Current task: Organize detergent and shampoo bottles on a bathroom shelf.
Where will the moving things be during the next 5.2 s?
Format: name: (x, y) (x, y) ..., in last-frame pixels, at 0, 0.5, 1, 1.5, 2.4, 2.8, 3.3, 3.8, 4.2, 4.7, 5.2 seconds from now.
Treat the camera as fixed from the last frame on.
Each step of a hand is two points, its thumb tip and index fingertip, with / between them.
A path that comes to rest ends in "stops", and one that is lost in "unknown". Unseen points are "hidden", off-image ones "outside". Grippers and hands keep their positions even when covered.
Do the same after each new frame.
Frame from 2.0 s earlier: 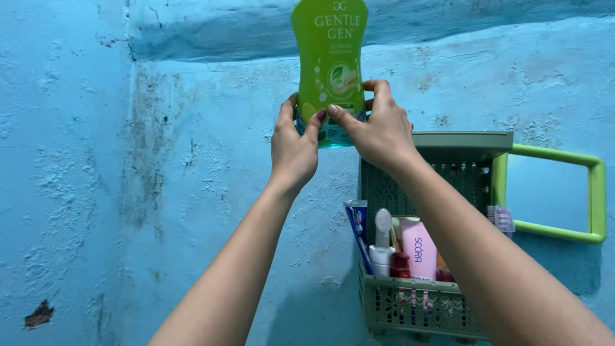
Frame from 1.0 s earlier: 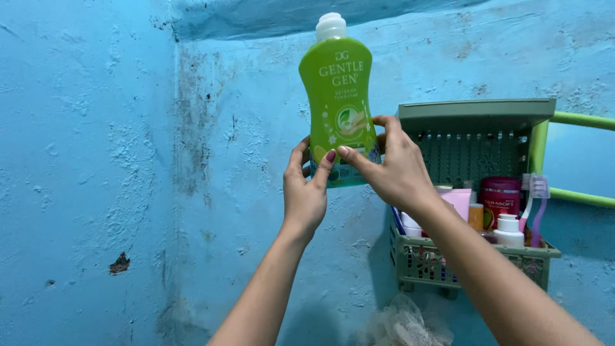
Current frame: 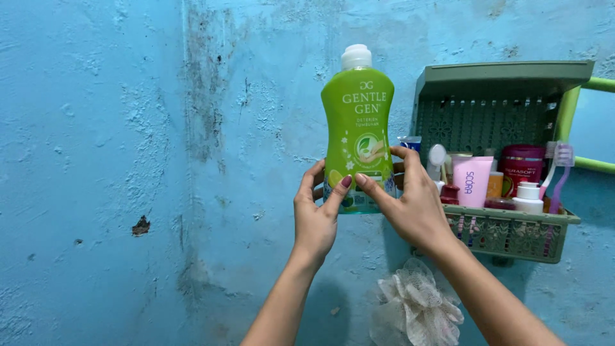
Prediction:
green Gentle Gen detergent bottle: (358, 133) (346, 169) (327, 210) (313, 236) (320, 244) (330, 247) (321, 260) (296, 276) (260, 298) (168, 339) outside
left hand: (348, 180)/(332, 161) (335, 217)/(319, 194) (316, 257)/(303, 233) (297, 288)/(286, 258) (300, 300)/(288, 266) (313, 302)/(298, 271) (307, 324)/(288, 288) (285, 345)/(261, 307) outside/(219, 336) outside outside
right hand: (359, 179)/(392, 152) (347, 217)/(379, 185) (329, 259)/(366, 226) (312, 290)/(350, 256) (333, 291)/(350, 266) (342, 295)/(356, 268) (337, 310)/(348, 281) (316, 326)/(325, 291) outside/(294, 313) outside outside

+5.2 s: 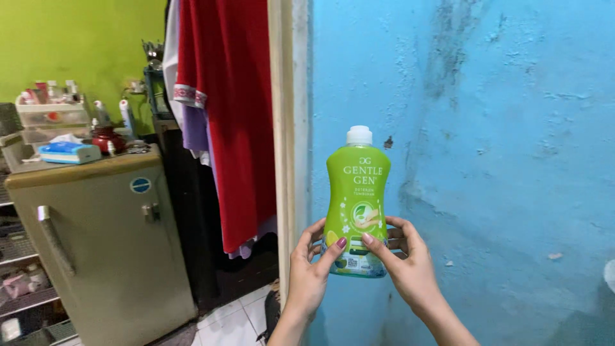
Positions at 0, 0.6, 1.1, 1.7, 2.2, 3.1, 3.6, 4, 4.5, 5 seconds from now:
green Gentle Gen detergent bottle: (357, 203) (300, 207) (272, 217) (238, 212) (218, 213) (195, 216) (176, 223) (173, 227) (175, 219) (175, 227)
left hand: (343, 242)/(329, 220) (285, 247)/(277, 225) (257, 255)/(249, 235) (229, 250)/(218, 234) (216, 248)/(199, 235) (190, 252)/(175, 239) (167, 258)/(156, 244) (167, 261)/(155, 247) (176, 250)/(159, 239) (176, 255)/(159, 246)
right hand: (367, 238)/(379, 221) (311, 242)/(326, 224) (282, 249)/(297, 231) (252, 241)/(259, 224) (236, 237)/(242, 221) (209, 239)/(214, 228) (188, 247)/(199, 233) (184, 249)/(195, 237) (190, 239)/(197, 226) (191, 247)/(196, 235)

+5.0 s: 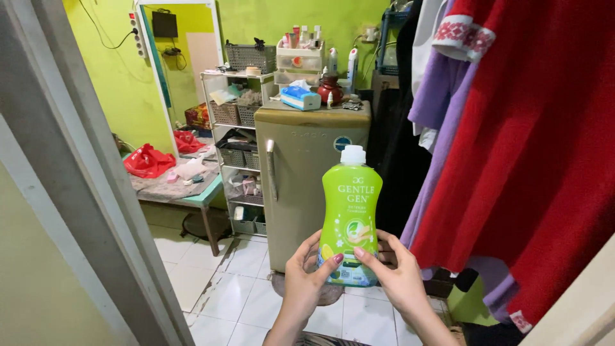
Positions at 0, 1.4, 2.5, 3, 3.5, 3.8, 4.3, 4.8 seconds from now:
green Gentle Gen detergent bottle: (351, 217) (332, 239) (324, 239) (325, 241) (323, 247) (327, 256) (327, 281) (325, 309)
left hand: (340, 257)/(327, 232) (322, 273)/(311, 252) (317, 267)/(308, 251) (318, 267)/(310, 251) (316, 274)/(308, 259) (321, 283)/(313, 267) (321, 309)/(313, 291) (316, 328)/(315, 317)
right hand: (359, 252)/(368, 234) (338, 269)/(345, 253) (330, 264)/(335, 252) (330, 267)/(340, 255) (328, 271)/(337, 260) (333, 281)/(344, 268) (332, 306)/(344, 292) (328, 333)/(339, 319)

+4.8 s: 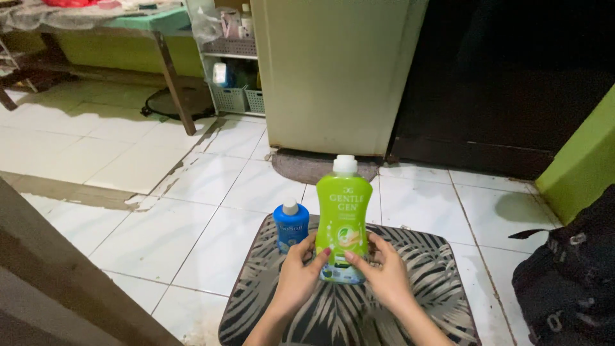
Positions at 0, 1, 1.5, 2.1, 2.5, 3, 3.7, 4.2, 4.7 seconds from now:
green Gentle Gen detergent bottle: (343, 220) (300, 249) (295, 251) (300, 255) (301, 256) (300, 255) (303, 245) stops
left hand: (328, 249)/(325, 233) (293, 267)/(283, 253) (292, 267)/(280, 254) (296, 275)/(282, 257) (297, 278)/(282, 259) (292, 279)/(281, 270) (291, 278)/(291, 269) (297, 284)/(296, 273) (301, 288)/(301, 288)
right hand: (348, 256)/(365, 235) (303, 272)/(313, 254) (299, 271)/(309, 253) (300, 273)/(310, 259) (300, 275)/(312, 260) (297, 281)/(313, 253) (302, 275)/(317, 257) (311, 269)/(313, 269) (320, 273)/(319, 281)

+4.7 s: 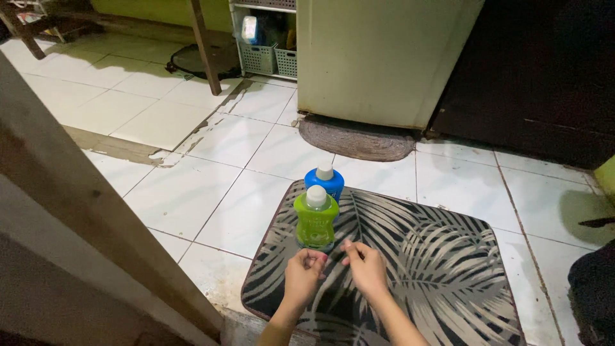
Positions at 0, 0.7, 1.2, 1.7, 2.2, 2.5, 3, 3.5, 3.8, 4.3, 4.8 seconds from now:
left hand: (324, 257)/(323, 257) (345, 265)/(348, 266) (375, 253)/(378, 249) (402, 217)/(396, 206) (423, 188)/(417, 177) (431, 171)/(434, 163) (445, 147)/(438, 133) (460, 101)/(444, 92) (466, 58)/(460, 61) outside outside
right hand: (347, 242)/(343, 251) (372, 254)/(364, 253) (420, 244)/(410, 243) (457, 213)/(445, 213) (502, 176)/(477, 189) (546, 150)/(501, 169) (557, 115)/(499, 138) (581, 57)/(514, 95) (600, 20)/(526, 66) outside outside

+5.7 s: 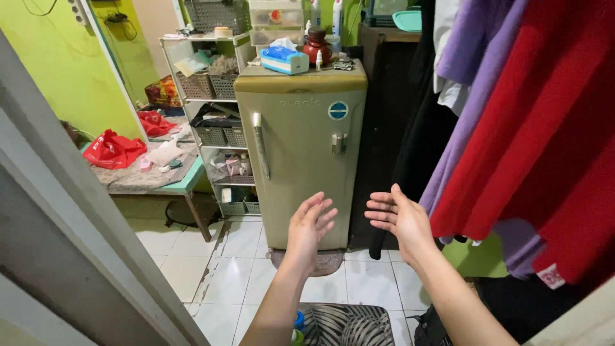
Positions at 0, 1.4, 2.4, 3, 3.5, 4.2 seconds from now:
left hand: (316, 204)/(322, 194) (449, 233)/(452, 210) outside unknown
right hand: (397, 186)/(374, 196) outside/(591, 239) unknown

